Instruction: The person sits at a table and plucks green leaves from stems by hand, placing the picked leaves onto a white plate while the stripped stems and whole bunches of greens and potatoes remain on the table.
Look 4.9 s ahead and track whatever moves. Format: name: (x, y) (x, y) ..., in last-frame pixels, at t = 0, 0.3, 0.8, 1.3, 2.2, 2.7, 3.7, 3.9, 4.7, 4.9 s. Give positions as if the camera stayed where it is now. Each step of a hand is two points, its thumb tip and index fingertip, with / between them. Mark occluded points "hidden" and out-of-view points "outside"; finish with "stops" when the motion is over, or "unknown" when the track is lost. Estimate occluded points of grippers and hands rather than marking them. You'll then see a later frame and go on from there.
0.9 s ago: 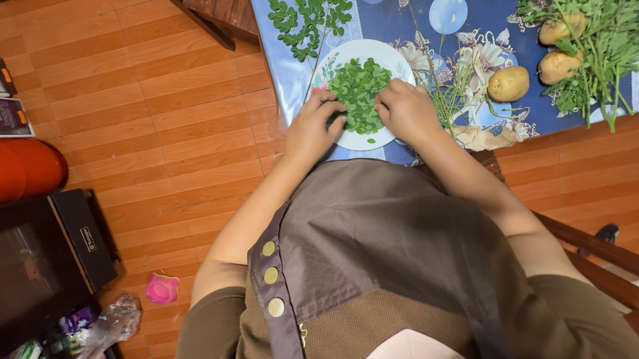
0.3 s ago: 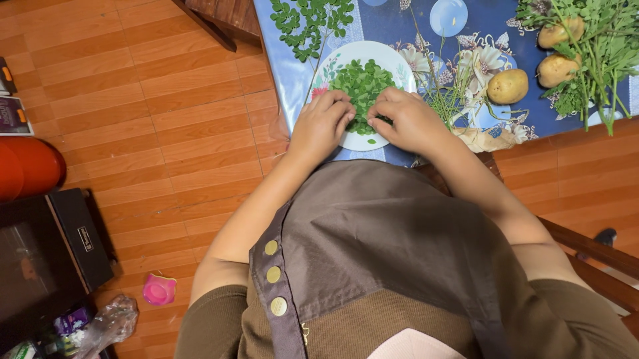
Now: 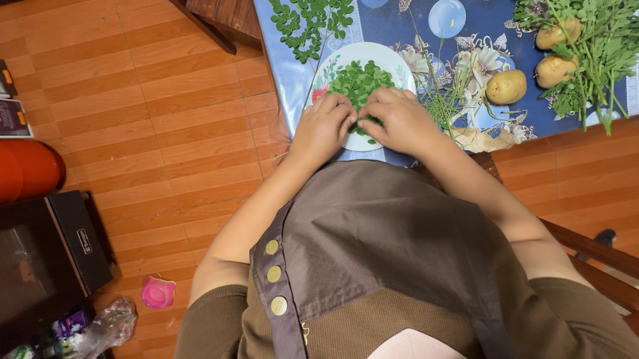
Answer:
left hand: (354, 118)/(350, 116) (344, 113)/(341, 111) (350, 116)/(346, 115) (344, 114)/(341, 113) (354, 118)/(354, 107) (363, 119)/(361, 114) (357, 115)/(355, 111) (362, 121)/(359, 113) (331, 118)/(329, 110) (332, 116)/(330, 109)
right hand: (361, 127)/(364, 118) (376, 119)/(378, 115) (359, 124)/(360, 119) (383, 110)/(380, 105) (383, 118)/(385, 111) (379, 128)/(379, 123) (373, 122)/(375, 111) (371, 121)/(374, 115) (397, 117)/(401, 108) (386, 114)/(385, 111)

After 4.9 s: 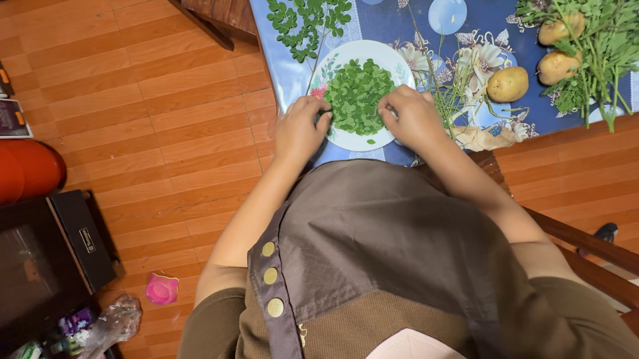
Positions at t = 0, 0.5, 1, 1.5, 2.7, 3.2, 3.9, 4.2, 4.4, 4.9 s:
leafy green branch: (310, 24) (309, 22) (319, 9) (403, 32) (295, 18) stops
small green leaf sprig: hidden hidden hidden hidden (381, 100) (368, 115) (325, 140) (322, 131) (344, 122) (352, 125)
left hand: (328, 116)/(326, 109) (306, 107)/(299, 100) (297, 88)/(298, 85) (346, 111)/(340, 108) (308, 90)/(297, 62) (352, 125)/(352, 130) (327, 145)/(330, 147) (324, 132)/(329, 136) (345, 134)/(346, 135) (346, 133)/(348, 132)
right hand: (383, 113)/(382, 110) (362, 117)/(360, 108) (360, 87)/(359, 66) (354, 105)/(355, 100) (407, 81)/(397, 80) (430, 84)/(404, 71) (403, 81)/(400, 82) (362, 121)/(360, 90) (354, 113)/(350, 114) (354, 125)/(350, 121)

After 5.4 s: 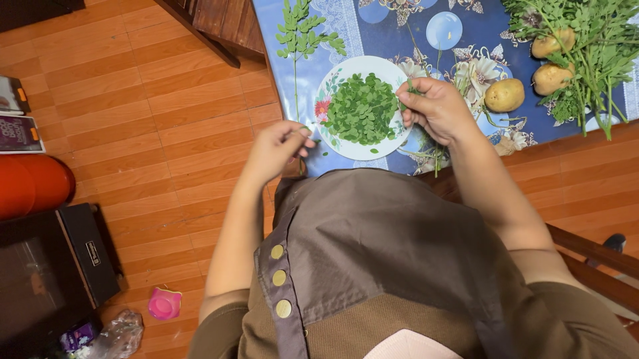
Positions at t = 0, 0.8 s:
small green leaf sprig: (350, 136) (338, 142)
left hand: (305, 133)/(310, 134) (338, 152)/(342, 143)
right hand: (405, 96)/(401, 95) (359, 144)/(359, 140)

